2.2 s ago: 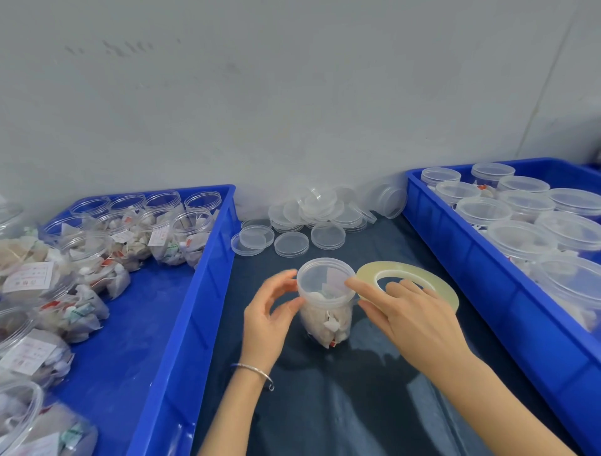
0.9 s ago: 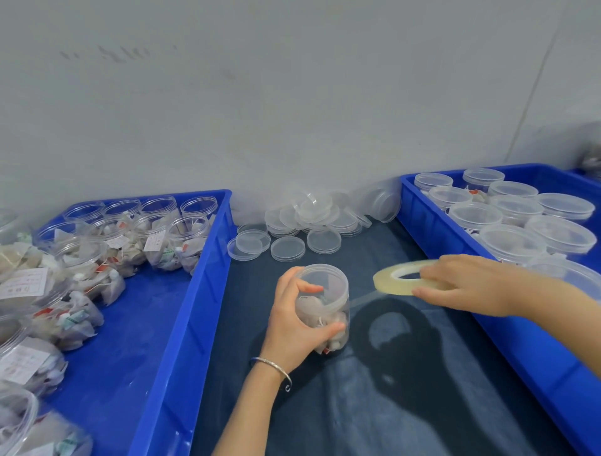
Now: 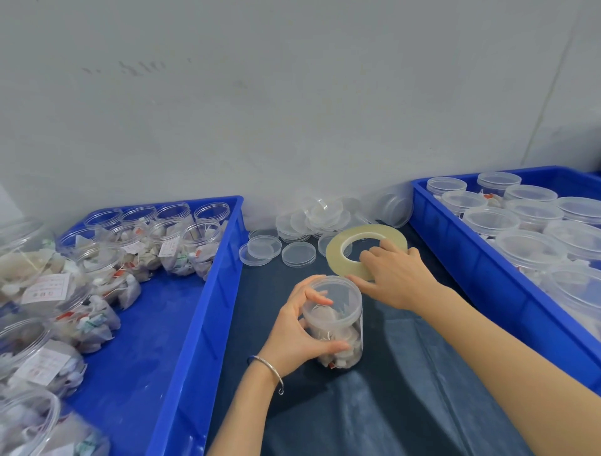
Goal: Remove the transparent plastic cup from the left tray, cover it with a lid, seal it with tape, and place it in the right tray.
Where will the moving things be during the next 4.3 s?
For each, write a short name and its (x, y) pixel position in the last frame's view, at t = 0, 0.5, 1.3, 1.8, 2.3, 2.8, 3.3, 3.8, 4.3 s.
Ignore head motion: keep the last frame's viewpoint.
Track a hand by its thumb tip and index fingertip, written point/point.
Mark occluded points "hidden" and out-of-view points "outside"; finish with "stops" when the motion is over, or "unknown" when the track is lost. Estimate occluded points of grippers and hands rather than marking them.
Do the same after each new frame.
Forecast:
roll of yellowish clear tape: (366, 250) (373, 262) (406, 269) (370, 267) (374, 266) (377, 255) (380, 260) stops
left hand: (348, 348)/(330, 305) (334, 343)/(309, 279) (356, 335)/(363, 287) (341, 330)/(355, 270) (350, 306)/(334, 268) (358, 300)/(341, 275) (364, 292)/(343, 272) (355, 292)/(341, 275) (362, 294)/(346, 277)
right hand: (345, 271)/(373, 273) (371, 281)/(385, 284) (400, 291)/(424, 290) (355, 284)/(382, 292) (367, 288)/(383, 290) (365, 277)/(382, 279) (368, 284)/(387, 282) (356, 287)/(379, 284) (361, 286)/(381, 285)

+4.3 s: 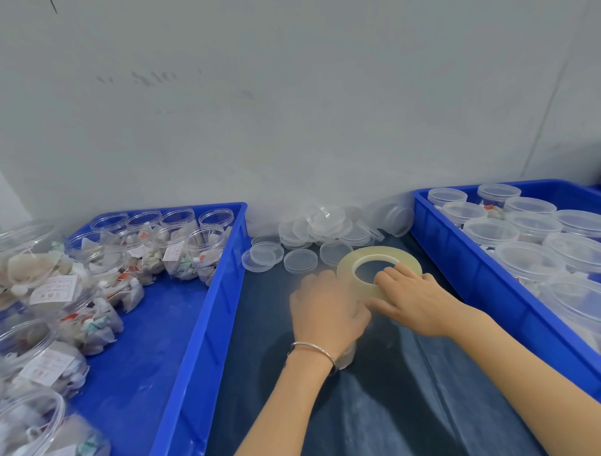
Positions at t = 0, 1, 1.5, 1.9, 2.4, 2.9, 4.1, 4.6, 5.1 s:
lidded clear plastic cup with sachets: (336, 329) (341, 313) (318, 290) (346, 276) outside outside hidden hidden hidden
roll of yellowish clear tape: (379, 273) (415, 294) (395, 310) (373, 319) stops
left hand: (363, 302)/(348, 284) (360, 289)/(357, 275) (333, 271)/(325, 258) (373, 282)/(358, 247) unknown
right hand: (362, 294)/(382, 293) (369, 290)/(390, 302) (362, 317)/(382, 323) (350, 318)/(365, 246) (577, 246)/outside outside (486, 241)/(470, 233) (172, 285)/(164, 263) (161, 307)/(157, 280)

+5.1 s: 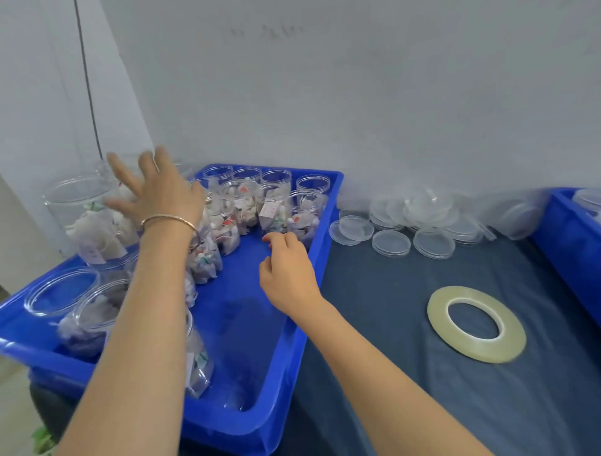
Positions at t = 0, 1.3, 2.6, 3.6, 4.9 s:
clear plastic cup with labelled sachets: (174, 202) (429, 328) (429, 327) (436, 323) hidden
round translucent plastic lid: (391, 243) (391, 243) (395, 270) (434, 298) hidden
left hand: (193, 188)/(161, 154) (384, 263)/(386, 249) (407, 264)/(401, 260) (466, 324)/(450, 292) unknown
right hand: (268, 257)/(266, 232) (406, 357)/(439, 296) (406, 359)/(438, 301) (406, 354)/(431, 296) unknown

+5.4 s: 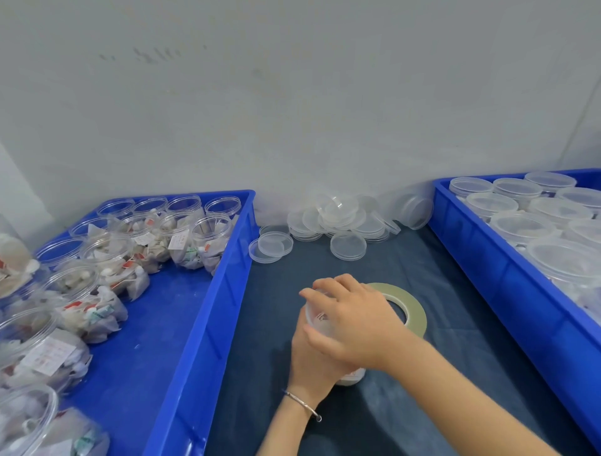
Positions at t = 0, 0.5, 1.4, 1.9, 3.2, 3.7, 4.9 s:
roll of yellowish clear tape: (393, 315) (399, 320) (419, 339) (415, 351) (440, 355) (440, 347) (429, 317)

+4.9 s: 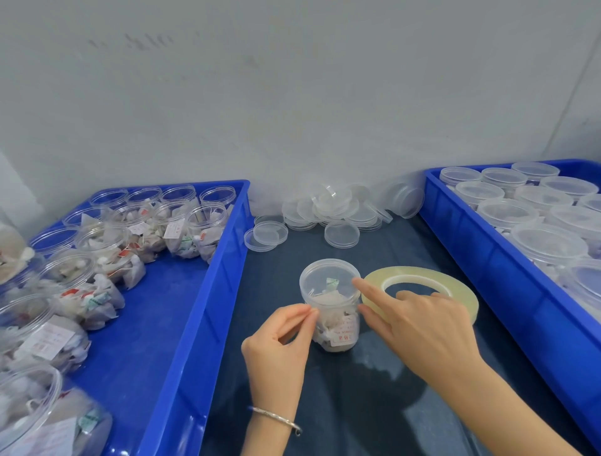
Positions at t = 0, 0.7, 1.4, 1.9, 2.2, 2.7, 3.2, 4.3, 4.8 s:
roll of yellowish clear tape: (419, 295) (417, 298) (416, 299) (421, 271) (415, 254) (381, 249) (385, 250) (390, 267) (399, 264)
clear plastic cup with labelled sachets: (332, 306) (330, 304) (335, 305) (336, 305) (339, 304) (334, 304) (336, 303) (339, 319) (339, 308)
round translucent plastic lid: (330, 282) (329, 280) (333, 280) (334, 280) (336, 280) (330, 279) (332, 285) (336, 297) (337, 296)
left hand: (317, 317)/(314, 312) (314, 301)/(299, 283) (368, 310)/(332, 274) (361, 311)/(330, 277) (358, 313)/(334, 278) (339, 317)/(340, 276) (371, 330)/(331, 288) (331, 346)/(324, 292) (381, 331)/(321, 282)
right hand: (366, 298)/(365, 287) (366, 330)/(364, 298) (358, 304)/(364, 256) (413, 288)/(430, 293) (387, 263)/(414, 268) (358, 265)/(383, 269) (374, 287)/(376, 273) (381, 288)/(395, 286) (383, 293)/(403, 285)

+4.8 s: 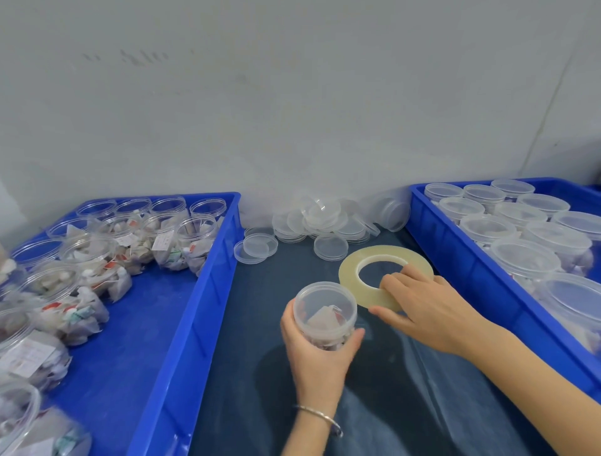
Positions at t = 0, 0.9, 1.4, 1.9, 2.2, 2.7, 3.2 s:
roll of yellowish clear tape: (385, 277) (390, 265) (352, 274) (361, 275) (382, 276) (395, 279) (400, 281)
clear plastic cup with labelled sachets: (326, 322) (330, 339) (330, 346) (326, 337) (326, 332) (333, 326) (336, 325)
round translucent plastic lid: (325, 309) (328, 318) (330, 324) (324, 316) (324, 311) (331, 304) (337, 302)
left hand: (368, 343)/(310, 295) (340, 371)/(323, 305) (338, 373)/(323, 315) (314, 359)/(309, 295) (319, 344)/(311, 290) (359, 333)/(339, 281) (375, 307)/(361, 290)
right hand: (369, 305)/(389, 298) (384, 286)/(399, 284) (346, 292)/(357, 288) (358, 292)/(369, 297) (366, 303)/(371, 296) (374, 303)/(380, 293) (376, 301)/(382, 291)

